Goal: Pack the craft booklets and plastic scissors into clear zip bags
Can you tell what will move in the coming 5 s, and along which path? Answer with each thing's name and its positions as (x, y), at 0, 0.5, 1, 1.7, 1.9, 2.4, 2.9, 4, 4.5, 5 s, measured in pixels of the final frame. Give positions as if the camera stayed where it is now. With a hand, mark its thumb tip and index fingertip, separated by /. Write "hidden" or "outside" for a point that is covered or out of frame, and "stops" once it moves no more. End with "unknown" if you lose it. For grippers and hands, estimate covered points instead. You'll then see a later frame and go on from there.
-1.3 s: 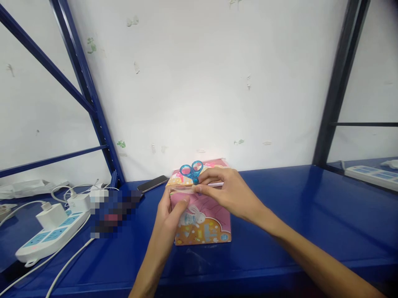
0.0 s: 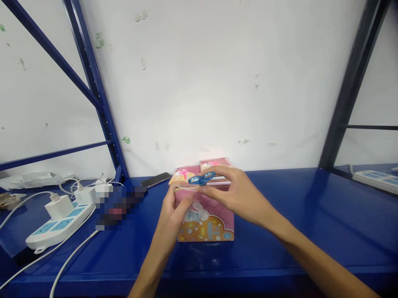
pink rabbit craft booklet: (206, 215) (205, 217) (206, 217) (210, 221) (214, 230) (219, 236) (218, 237) stops
clear zip bag: (206, 214) (205, 215) (206, 216) (210, 218) (214, 227) (219, 233) (218, 235) stops
blue plastic scissors: (201, 180) (201, 193) (203, 200) (202, 237) (205, 242) (206, 246) (206, 247) (208, 251) stops
left hand: (194, 191)/(193, 183) (194, 192)/(193, 185) (193, 191)/(195, 184) (200, 199)/(195, 187) (199, 203)/(196, 200) (195, 205)/(200, 207) (195, 209)/(197, 213) (196, 209)/(195, 213) (192, 206)/(196, 208) (186, 207)/(193, 209)
right hand: (199, 186)/(198, 181) (198, 191)/(199, 202) (201, 193)/(202, 197) (215, 189)/(204, 175) (215, 197)/(209, 195) (221, 200)/(214, 199) (222, 205)/(218, 206) (225, 206)/(221, 208) (226, 207)/(218, 206) (228, 205)/(222, 207)

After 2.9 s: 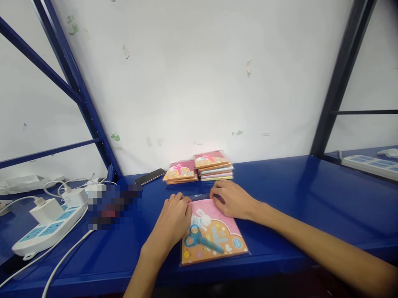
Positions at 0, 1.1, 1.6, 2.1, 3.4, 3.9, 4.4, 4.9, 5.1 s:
left hand: (189, 203)/(191, 207) (189, 204)/(190, 207) (186, 201)/(190, 203) (179, 202)/(187, 204) (186, 205)/(189, 210) (187, 207)/(191, 210) (199, 208)/(201, 206) (196, 206)/(199, 211) (196, 206)/(199, 211)
right hand: (216, 198)/(212, 199) (218, 199)/(215, 201) (219, 199)/(212, 199) (222, 198)/(216, 200) (228, 200)/(221, 200) (228, 200)/(223, 202) (223, 201)/(217, 202) (225, 203)/(218, 204) (228, 204)/(219, 205)

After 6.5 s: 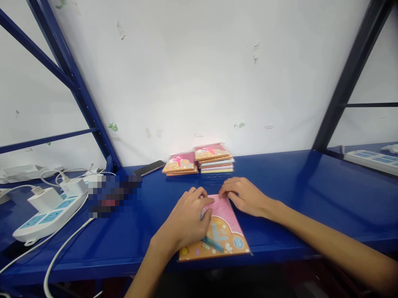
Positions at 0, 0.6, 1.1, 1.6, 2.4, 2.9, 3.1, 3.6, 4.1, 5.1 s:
blue plastic scissors: (207, 240) (208, 241) (208, 241) (206, 239) (201, 236) stops
left hand: (208, 208)/(216, 205) (212, 206)/(215, 204) (211, 206)/(215, 202) (207, 205)/(211, 201) (193, 199)/(195, 198) (193, 200)/(194, 201) (193, 199)/(193, 201) (190, 197)/(191, 202) (188, 198)/(192, 198) (193, 202)/(196, 195)
right hand: (230, 193)/(223, 201) (232, 191)/(221, 192) (225, 193)/(220, 195) (226, 192)/(221, 195) (225, 194)/(221, 196) (224, 195)/(222, 197) (223, 195)/(223, 197) (221, 195)/(223, 197) (224, 193)/(216, 187) (227, 197)/(220, 199)

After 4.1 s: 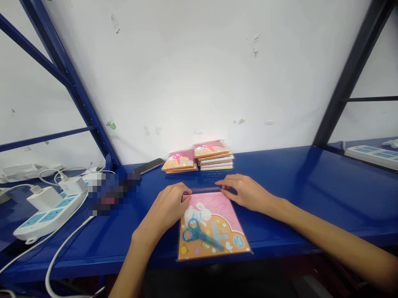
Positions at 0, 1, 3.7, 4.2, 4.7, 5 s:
pink rabbit craft booklet: (212, 223) (213, 224) hidden (174, 159) (175, 156) (175, 156)
clear zip bag: (212, 222) (213, 224) hidden (174, 159) (175, 156) (175, 156)
blue plastic scissors: (200, 234) (200, 235) hidden (169, 159) stops
left hand: (187, 195)/(191, 195) (192, 199)/(195, 193) (161, 191)/(164, 185) (130, 190)/(134, 186) (139, 197)/(145, 190) (151, 198)/(157, 194)
right hand: (223, 190)/(215, 185) (226, 194)/(220, 196) unknown

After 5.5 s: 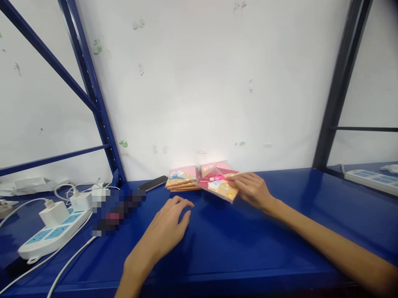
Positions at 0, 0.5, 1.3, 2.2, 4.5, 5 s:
red craft booklet: (219, 183) (222, 201) (220, 197) (213, 201) (188, 215) (193, 212)
clear zip bag: (219, 183) (223, 201) (221, 196) (226, 198) (273, 196) (288, 195)
orange rabbit cover card: (224, 189) (235, 205) (231, 199) (225, 200) (263, 176) (265, 179)
pink plastic scissors: (219, 178) (220, 195) (218, 192) (211, 195) (226, 208) (226, 208)
left hand: (190, 210)/(195, 207) (202, 204)/(202, 202) (196, 201)/(190, 195) (196, 200)/(193, 206) (172, 214)/(174, 208) (178, 209)/(179, 206)
right hand: (233, 185)/(229, 187) (233, 195)/(232, 200) (228, 186)/(219, 190) (225, 188)/(219, 192) (271, 172)/(281, 181) (239, 164)/(243, 177)

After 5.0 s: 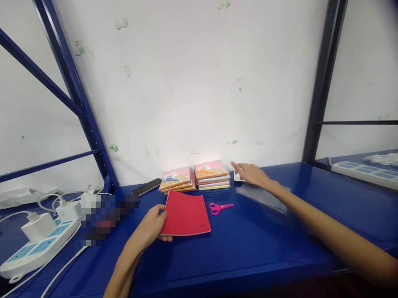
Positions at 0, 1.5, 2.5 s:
red craft booklet: (186, 214) (179, 221) (179, 221)
pink rabbit craft booklet: (211, 170) (217, 199) (186, 190)
clear zip bag: (211, 169) (214, 199) (221, 175)
orange plastic scissors: (206, 172) (225, 201) (194, 191)
left hand: (172, 213)/(173, 209) (187, 202)/(192, 205) (171, 201)/(173, 197)
right hand: (232, 163)/(237, 176) (219, 169)/(221, 177) (231, 166)/(228, 168)

